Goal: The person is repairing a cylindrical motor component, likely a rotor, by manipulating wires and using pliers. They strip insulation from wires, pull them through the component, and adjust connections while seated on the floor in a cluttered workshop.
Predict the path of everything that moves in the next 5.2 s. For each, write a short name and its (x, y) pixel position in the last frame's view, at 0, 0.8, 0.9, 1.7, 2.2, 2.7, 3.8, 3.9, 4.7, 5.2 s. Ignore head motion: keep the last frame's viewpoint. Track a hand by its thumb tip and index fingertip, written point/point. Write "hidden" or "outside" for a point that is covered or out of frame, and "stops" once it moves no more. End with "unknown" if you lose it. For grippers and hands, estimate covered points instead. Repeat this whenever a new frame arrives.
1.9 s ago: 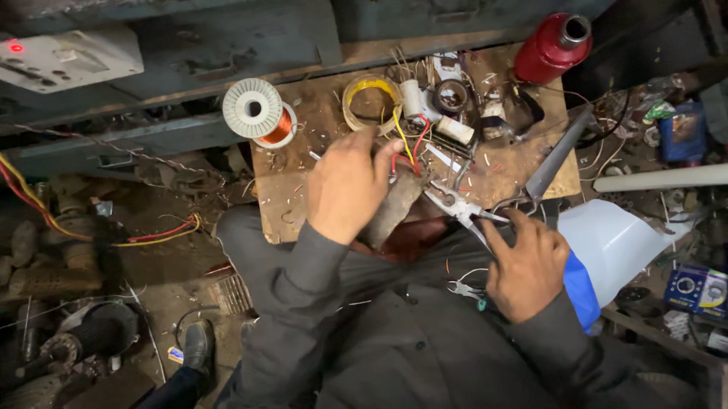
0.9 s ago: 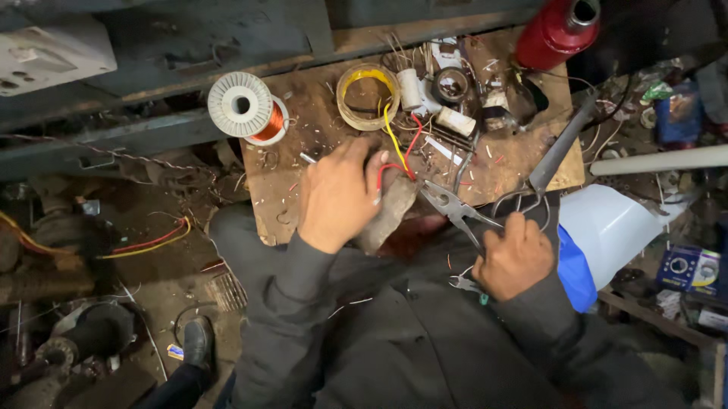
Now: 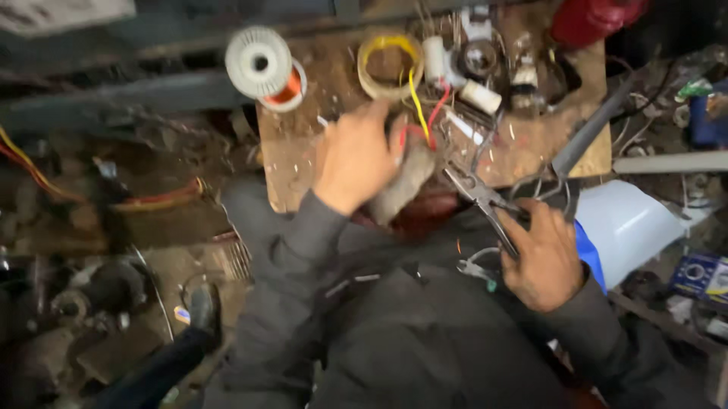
cylindrical motor with red and yellow wires: (403, 177) (414, 171) (414, 172) (419, 178) (406, 181) (389, 191) (382, 187) stops
large steel pliers: (487, 202) (448, 246) (448, 244) (474, 250) (538, 100) (517, 98) (508, 83) (509, 96) stops
long thin metal bolt: hidden hidden hidden hidden hidden hidden hidden (473, 131) (519, 215) (518, 228)
left hand: (402, 127)/(389, 120) (411, 114)/(390, 114) (411, 114)/(390, 113) (402, 123)/(375, 92) (418, 217)/(374, 143) (381, 240)/(345, 145) (367, 239)/(317, 178) (362, 234)/(308, 182) (503, 211)/(520, 175) (526, 232)/(521, 201)
right hand: (507, 261)/(501, 224) (483, 276)/(469, 248) (485, 275)/(477, 259) (507, 292)/(487, 256) (531, 143)/(549, 120) (514, 135)/(529, 117) (485, 137)/(494, 131) (484, 140)/(496, 132) (555, 230)/(547, 218) (553, 262)/(558, 251)

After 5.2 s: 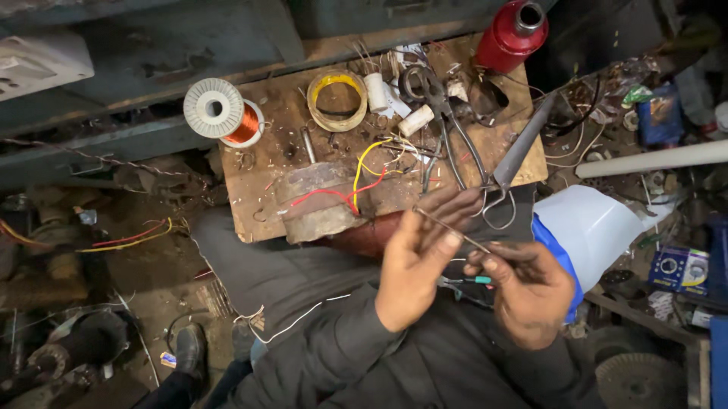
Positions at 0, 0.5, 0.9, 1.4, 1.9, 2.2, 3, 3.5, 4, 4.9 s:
cylindrical motor with red and yellow wires: (320, 201) (320, 201) (320, 201) (323, 199) (345, 196) (346, 196) (342, 193) (343, 188) (353, 182) (346, 188)
long thin metal bolt: (455, 232) (462, 246) (434, 248) (487, 227) (461, 219) (428, 206) (364, 180) (362, 170) hidden hidden
left hand: (455, 233)/(449, 206) (451, 260)/(443, 248) (429, 268)/(415, 253) (337, 240)/(284, 160) (343, 237)/(356, 220) (347, 237)/(361, 216) (353, 240)/(371, 232) (338, 226)/(344, 206) (344, 219)/(350, 189) (335, 232)/(360, 204)
right hand: (493, 263)/(497, 252) (499, 254)/(496, 235) (443, 249)/(448, 245) (550, 212)/(532, 221) (516, 203)/(515, 208) (467, 192)/(469, 194) (367, 178)/(377, 171) (360, 178)/(369, 169) (374, 172)/(368, 164) (474, 166)/(476, 154)

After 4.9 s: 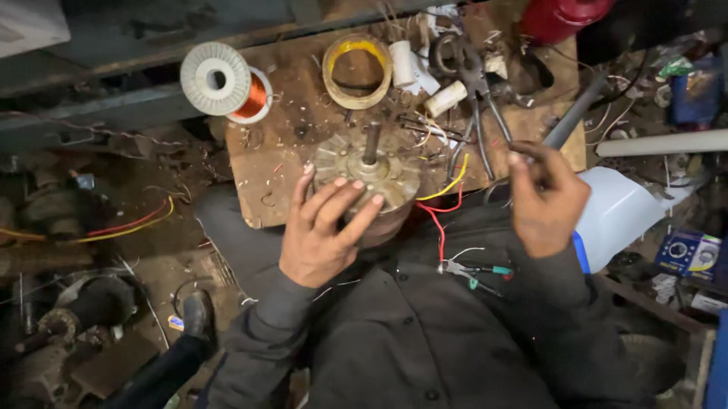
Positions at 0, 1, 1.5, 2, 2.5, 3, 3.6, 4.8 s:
cylindrical motor with red and yellow wires: (366, 182) (314, 167) (306, 166) (312, 167) (324, 189) (385, 225) (369, 241) (369, 250)
long thin metal bolt: hidden hidden (434, 256) (489, 225) (487, 261) (483, 216) (483, 246) (470, 237)
left hand: (350, 225)/(381, 199) (335, 196)/(258, 148) (332, 189)/(250, 149) (333, 194)/(256, 148) (349, 218)/(268, 170) (329, 249)/(356, 222) (351, 241)/(390, 218) (372, 240)/(408, 227)
right hand: (506, 158)/(508, 144) (468, 164)/(488, 157) (425, 244)/(428, 250) (488, 232)/(485, 232) (506, 233)/(492, 232) (537, 199)/(515, 197) (551, 228)/(524, 228) (537, 216)/(512, 213)

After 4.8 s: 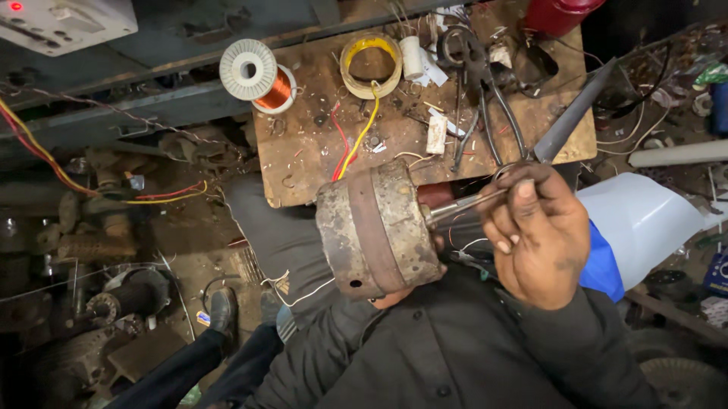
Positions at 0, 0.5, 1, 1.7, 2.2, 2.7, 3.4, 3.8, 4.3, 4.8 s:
cylindrical motor with red and yellow wires: (378, 229) (400, 229) (411, 233) (392, 202) (351, 175) (334, 173) (340, 169) stops
long thin metal bolt: (469, 206) (480, 210) (478, 226) hidden hidden hidden hidden hidden hidden hidden
left hand: (381, 221)/(418, 210) (350, 234)/(391, 217) (352, 241)/(390, 226) (369, 247)/(354, 184) (373, 207)/(298, 166) (369, 200)/(284, 177) (375, 215)/(279, 177) (367, 226)/(277, 186) (325, 227)/(256, 203) (289, 242)/(238, 236)
right hand: (532, 183)/(510, 182) (528, 194)/(501, 193) (490, 223)/(488, 231) (456, 187)/(450, 165) (396, 146)/(379, 136) (388, 131)/(380, 116) (511, 137)/(529, 130) (507, 127)/(511, 125) outside outside

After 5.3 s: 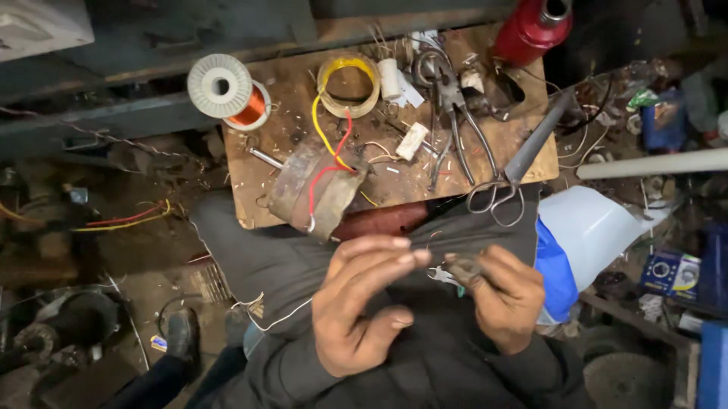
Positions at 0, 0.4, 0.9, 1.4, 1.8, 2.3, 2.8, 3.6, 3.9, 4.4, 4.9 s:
white capacitor with thin leads: (412, 141) (412, 141) (412, 141) (412, 141) (412, 141) (412, 141) (412, 141) (412, 141) (394, 156) (401, 156) (409, 156)
thin metal socket wrench: (464, 270) (386, 294) (433, 283) (385, 271) (381, 267) (382, 263) (372, 265) (363, 254) (365, 248) stops
left hand: (421, 311)/(408, 252) (375, 288)/(352, 246) (308, 278)/(265, 251) (340, 257)/(255, 204) (343, 257)/(255, 206) (335, 244)/(266, 199) (336, 240)/(267, 205) (336, 241)/(262, 208) (335, 241)/(263, 206) (340, 243)/(266, 206) (337, 238)/(302, 207)
right hand: (464, 270)/(456, 254) (389, 306)/(395, 288) (453, 250)/(456, 272) (403, 235)/(423, 267) (402, 230)/(420, 264) (403, 226)/(420, 261) (365, 244)/(386, 274) (357, 250)/(371, 252) (393, 144)/(403, 138) (396, 139)/(399, 130) (394, 130)/(399, 126)

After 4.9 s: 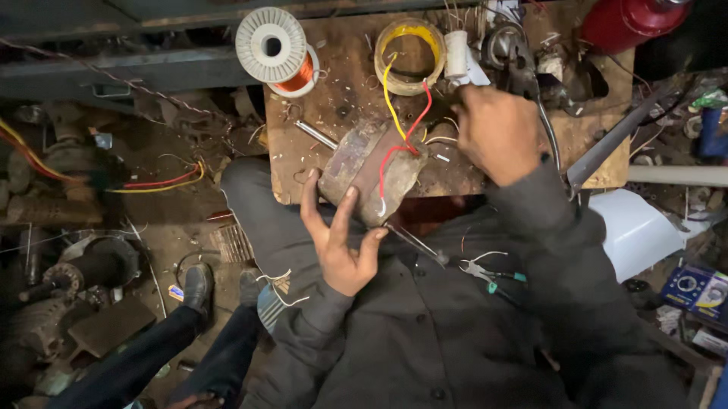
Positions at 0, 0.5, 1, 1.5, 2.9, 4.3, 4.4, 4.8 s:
right hand: (461, 108)/(467, 104) (406, 227)/(400, 220) (400, 228)/(398, 222) (395, 234)/(401, 227) (406, 233)/(410, 221) (399, 232)/(407, 221) (400, 233)/(408, 221) (396, 223)/(405, 217)

